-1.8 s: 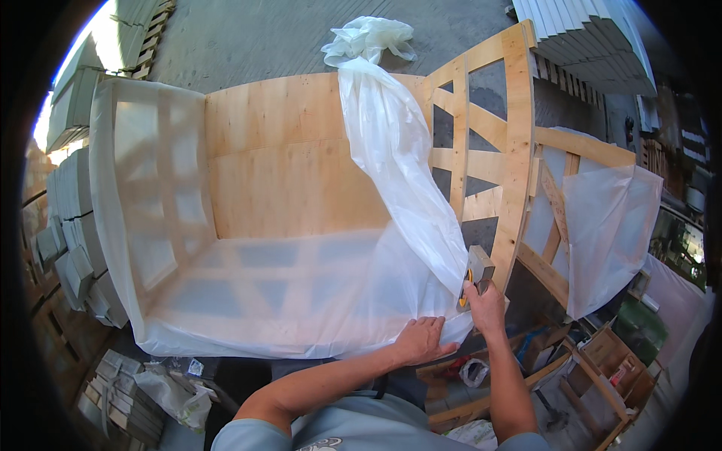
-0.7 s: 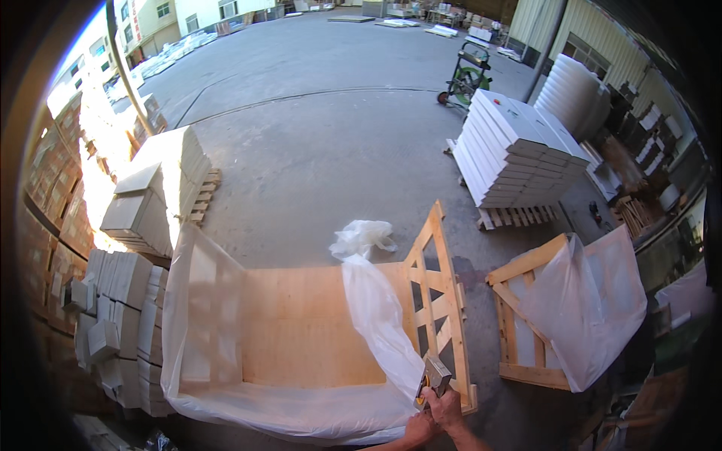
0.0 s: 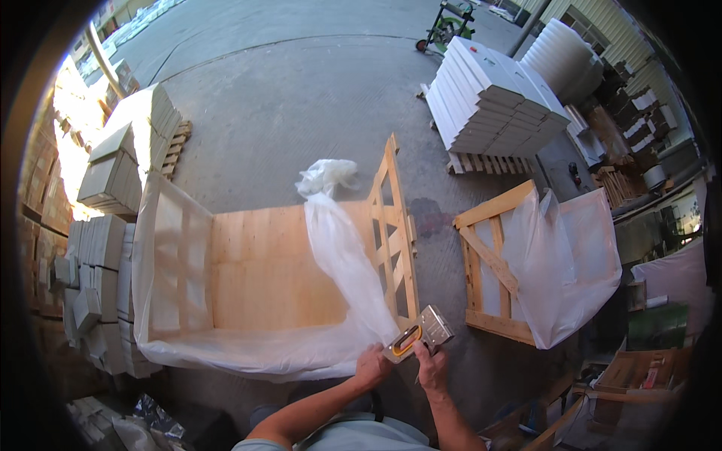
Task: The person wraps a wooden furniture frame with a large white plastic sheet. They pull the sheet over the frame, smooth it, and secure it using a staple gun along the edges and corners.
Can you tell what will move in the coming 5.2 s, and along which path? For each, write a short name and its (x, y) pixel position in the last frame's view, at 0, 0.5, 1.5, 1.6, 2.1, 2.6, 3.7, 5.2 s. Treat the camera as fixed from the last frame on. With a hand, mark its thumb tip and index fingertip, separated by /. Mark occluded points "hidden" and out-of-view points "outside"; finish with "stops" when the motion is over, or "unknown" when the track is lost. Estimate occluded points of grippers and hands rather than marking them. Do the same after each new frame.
metal staple gun: (422, 333) (359, 297) (360, 298) (346, 305) (374, 247) (356, 325) (406, 337) (399, 334)
large white plastic sheet: (355, 293) (354, 279) (359, 279) (359, 279) (354, 273) (360, 277) (368, 283) (364, 279)
left hand: (390, 359)/(385, 356) (402, 374)/(406, 365) (413, 376)/(414, 366) (414, 375)/(414, 364) (416, 369)/(415, 361) (418, 372)/(412, 369) (422, 378)/(418, 375) (410, 385)/(410, 366)
right hand: (418, 346)/(415, 342) (360, 307)/(365, 311) (358, 302)/(370, 305) (342, 306)/(353, 314) (374, 258)/(381, 250) (350, 324)/(361, 325) (394, 333)/(400, 336) (402, 342)/(406, 338)

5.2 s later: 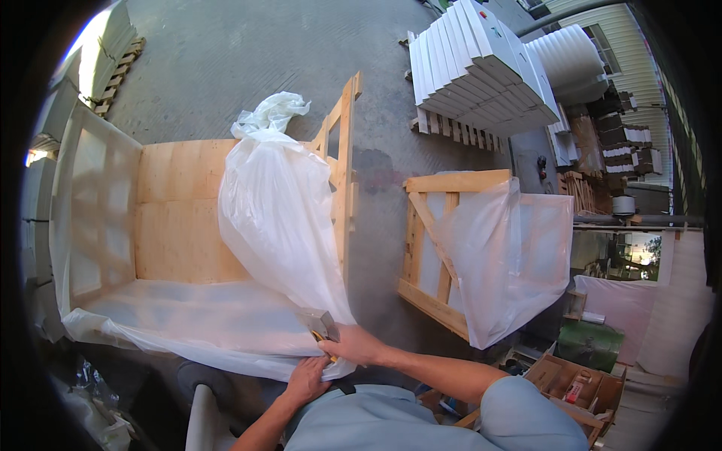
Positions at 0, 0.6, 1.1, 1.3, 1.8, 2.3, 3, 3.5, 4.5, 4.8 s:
metal staple gun: (322, 330) (418, 308) (436, 336) (440, 327) (467, 273) (450, 215) (356, 152) (289, 178) (291, 145) (288, 132)
large white plastic sheet: (288, 248) (286, 259) (285, 269) (284, 256) (289, 252) (270, 235) (264, 214) (266, 217) (268, 221) (270, 215)
left hand: (331, 381)/(332, 360) (336, 368)/(326, 353) (344, 370)/(337, 362) (348, 363)/(337, 356) (336, 354)/(332, 361) (316, 279)/(301, 281) (322, 255)/(323, 260) (374, 267)/(368, 265) (395, 266)/(387, 261) (396, 267)/(388, 262)
right hand: (323, 344)/(329, 333) (424, 306)/(416, 304) (433, 335)/(429, 338) (436, 329)/(434, 333) (466, 275)/(464, 280) (451, 216)/(446, 221) (361, 138)/(353, 149) (285, 163)/(285, 172) (282, 142)/(287, 148) (285, 122)/(288, 130)

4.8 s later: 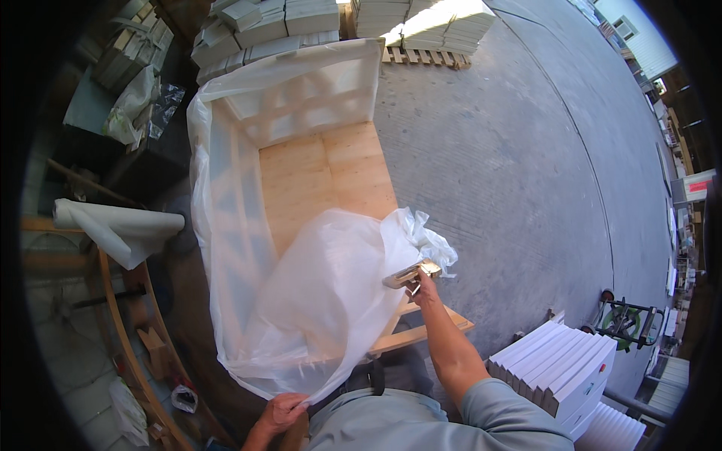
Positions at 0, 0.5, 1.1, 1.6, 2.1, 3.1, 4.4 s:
metal staple gun: (412, 274) (360, 271) (387, 271) (368, 278) (420, 269) (536, 323) (395, 279)
large white plastic sheet: (327, 293) (322, 292) (321, 291) (324, 293) (336, 296) (386, 308) (369, 322)
left hand: (307, 406)/(310, 400) (313, 407)/(316, 401) (313, 412)/(316, 406) (321, 417)/(323, 410) (322, 413)/(322, 409) (331, 279)/(328, 271) (433, 339)/(435, 337)
right hand: (419, 268)/(414, 272) (363, 266)/(363, 278) (387, 267)/(385, 279) (365, 277)/(372, 283) (420, 274)/(428, 274) (544, 320)/(538, 323) (403, 280)/(404, 279)

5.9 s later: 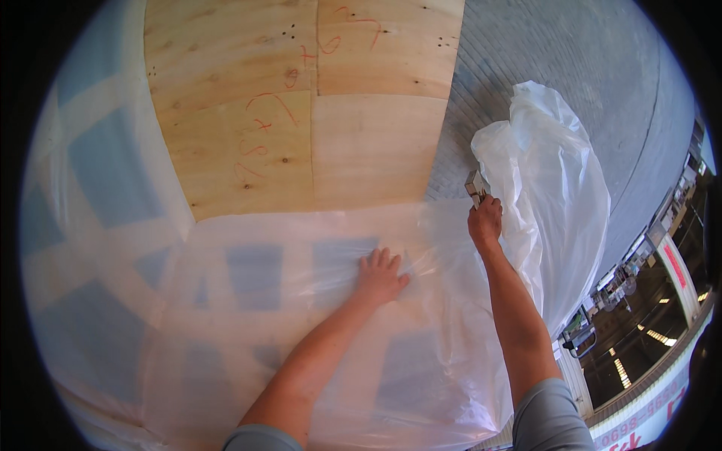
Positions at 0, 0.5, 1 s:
metal staple gun: (475, 189) (420, 233) (429, 235)
right hand: (476, 206)/(485, 199) (415, 231)/(422, 233) (421, 224)/(423, 231)

